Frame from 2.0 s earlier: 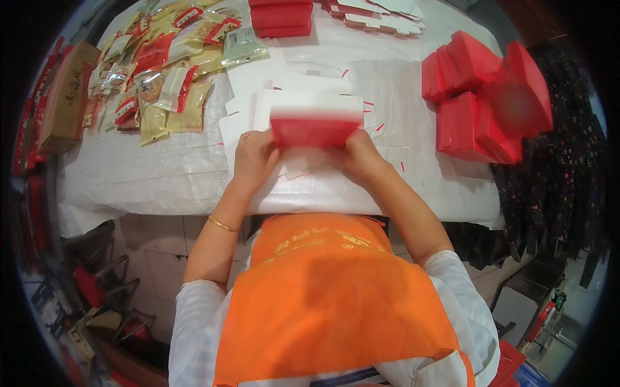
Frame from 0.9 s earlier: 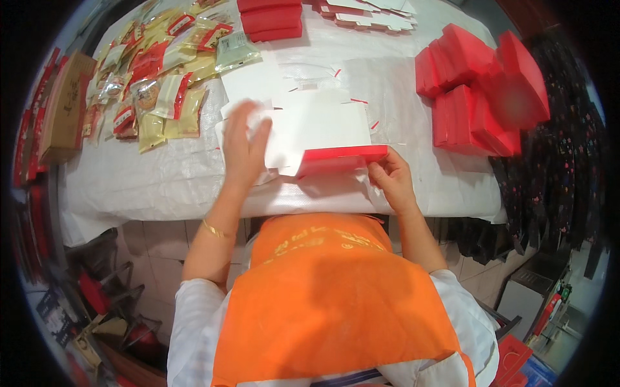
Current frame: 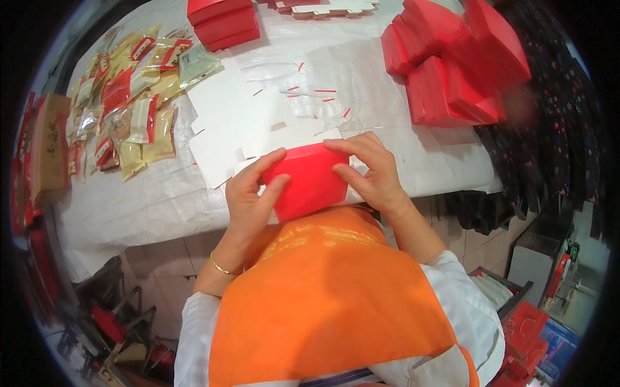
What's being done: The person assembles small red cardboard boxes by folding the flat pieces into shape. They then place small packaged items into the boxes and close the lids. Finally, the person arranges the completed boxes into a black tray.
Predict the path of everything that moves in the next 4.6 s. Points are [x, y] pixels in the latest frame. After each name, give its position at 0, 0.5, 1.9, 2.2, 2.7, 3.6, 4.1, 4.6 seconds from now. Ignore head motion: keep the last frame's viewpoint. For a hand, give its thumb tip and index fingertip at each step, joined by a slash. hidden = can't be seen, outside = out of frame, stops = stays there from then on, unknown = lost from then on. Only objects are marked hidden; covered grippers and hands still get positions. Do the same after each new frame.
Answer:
red folding cardboard box: [306, 179] [307, 193] [292, 192] [289, 193] [289, 196] [289, 197] [285, 197] [282, 199]
left hand: [284, 177]/[279, 152] [284, 195]/[284, 187] [279, 191]/[271, 176] [276, 191]/[268, 178] [275, 192]/[268, 180] [265, 197]/[276, 187] [250, 193]/[271, 186] [245, 190]/[270, 188]
right hand: [340, 163]/[336, 139] [341, 190]/[340, 185] [291, 157]/[283, 152] [291, 158]/[272, 155] [291, 166]/[272, 162] [298, 172]/[283, 170] [298, 175]/[275, 171] [297, 178]/[270, 173]

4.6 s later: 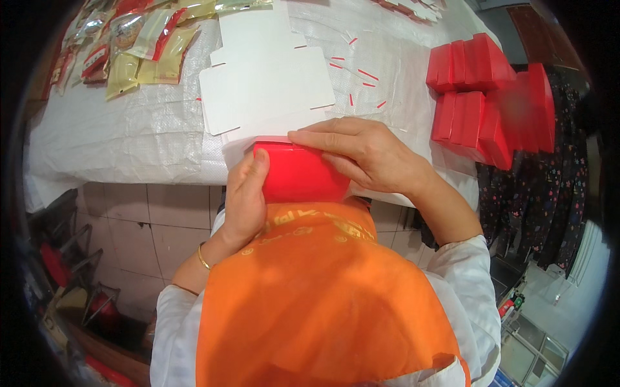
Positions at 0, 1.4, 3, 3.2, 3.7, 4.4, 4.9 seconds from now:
red folding cardboard box: [302, 172] [305, 172] [310, 171] [315, 177] [322, 185] [334, 183] [337, 181]
left hand: [259, 149]/[287, 156] [270, 137]/[288, 149] [274, 108]/[284, 108] [277, 112]/[289, 112] [287, 122]/[298, 122] [306, 126]/[319, 123] [316, 148]/[335, 122]
right hand: [328, 155]/[301, 139] [332, 158]/[297, 133] [346, 124]/[339, 114] [357, 130]/[346, 125] [365, 138]/[350, 130] [378, 145]/[353, 134] [379, 152]/[359, 139]

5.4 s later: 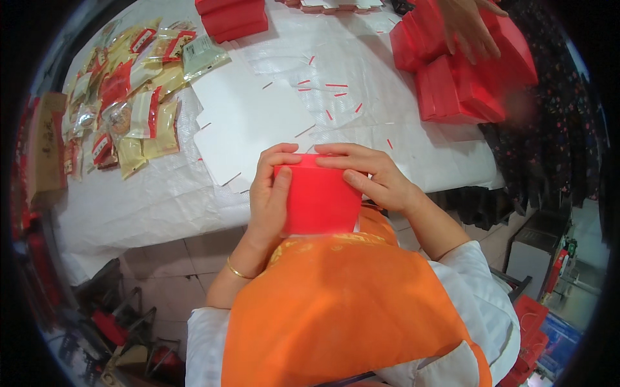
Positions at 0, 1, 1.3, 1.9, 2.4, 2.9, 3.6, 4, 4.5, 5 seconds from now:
red folding cardboard box: [320, 196] [162, 195] [182, 209] [233, 190] [290, 194] [314, 205] [315, 219] [316, 221] [316, 217] [316, 213]
white and red snack packet: [142, 113] [142, 113] [153, 117] [167, 135] hidden hidden hidden hidden hidden hidden
left hand: [288, 169]/[298, 160] [162, 216]/[153, 212] [178, 226]/[166, 224] [219, 197]/[203, 181] [268, 197]/[244, 170] [264, 188]/[272, 186] [270, 205]/[279, 187] [269, 203]/[288, 186] [274, 202]/[291, 177] [284, 196]/[289, 185]
right hand: [348, 174]/[324, 163] [198, 132]/[187, 118] [164, 111]/[145, 114] [185, 147]/[175, 110] [321, 141]/[316, 116] [350, 163]/[344, 156] [350, 177]/[331, 169] [353, 186]/[332, 179] [343, 191]/[317, 178] [340, 191]/[317, 185]

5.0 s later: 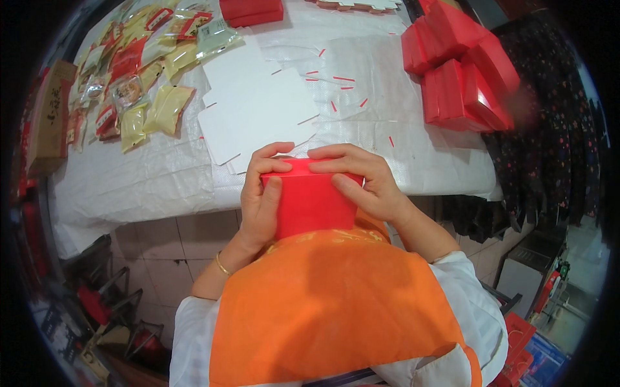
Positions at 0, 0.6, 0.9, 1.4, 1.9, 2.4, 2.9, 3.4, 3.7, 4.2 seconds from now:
red folding cardboard box: [312, 198] [313, 194] [313, 194] [309, 197] [307, 200] [307, 203] [311, 208] [308, 212] [314, 208] [315, 202]
left hand: [281, 178]/[288, 168] [290, 181]/[276, 135] [277, 184]/[267, 161] [276, 182]/[273, 169] [271, 184]/[266, 176] [269, 187]/[267, 175] [269, 190]/[265, 174] [264, 193]/[246, 161] [288, 191]/[258, 144] [282, 190]/[269, 163]
right hand: [339, 179]/[315, 170] [337, 173]/[325, 161] [341, 170]/[326, 157] [330, 172]/[301, 158] [311, 170]/[276, 166] [314, 168]/[266, 167] [316, 169]/[271, 179] [305, 188]/[264, 183] [310, 186]/[274, 165] [329, 171]/[307, 160]

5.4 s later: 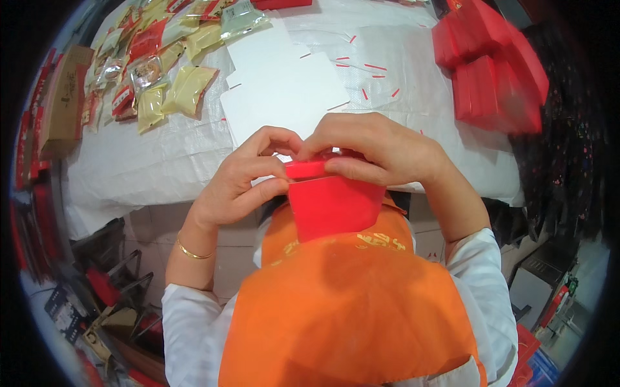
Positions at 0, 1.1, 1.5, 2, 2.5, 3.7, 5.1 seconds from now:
red folding cardboard box: [334, 199] [332, 196] [342, 184] [341, 176] [353, 119] [541, 65] hidden
left hand: [286, 186]/[288, 187] [311, 192]/[304, 148] [312, 185]/[299, 140] [311, 172]/[295, 141] [317, 100]/[309, 73] [288, 140]/[289, 119] [286, 138]/[290, 127]
right hand: [333, 166]/[309, 157] [345, 165]/[322, 148] [388, 151]/[353, 123] [349, 173]/[364, 121] [364, 132]/[387, 92] [465, 146]/[478, 129] unknown

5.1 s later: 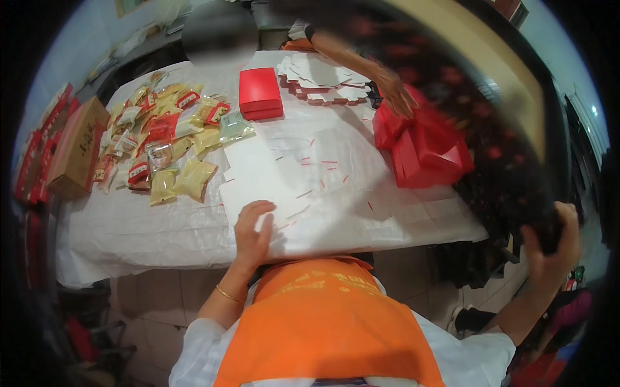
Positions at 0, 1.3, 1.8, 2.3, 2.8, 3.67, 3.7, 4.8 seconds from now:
black tray with brown base: [480, 102] [274, 185] stops
red box with floral emblem: [259, 89] [259, 89] [258, 91] [246, 92] [251, 179] [265, 151] [265, 151] [275, 151]
red box with floral emblem: [263, 114] [263, 114] [263, 120] [277, 78] [316, 205] [321, 201] [320, 201] [260, 223]
left hand: [267, 217]/[269, 209] [231, 101]/[223, 104] [247, 94]/[243, 102] [236, 97]/[250, 91] [237, 190]/[227, 190] [270, 199]/[256, 188] [274, 204]/[262, 195] [235, 219]/[238, 209]
right hand: [527, 226]/[552, 204] [288, 99]/[290, 97] [277, 84]/[275, 97] [273, 91]/[278, 69] [303, 176]/[317, 147] [324, 189]/[337, 160] [321, 185]/[333, 158] [289, 182]/[280, 162]

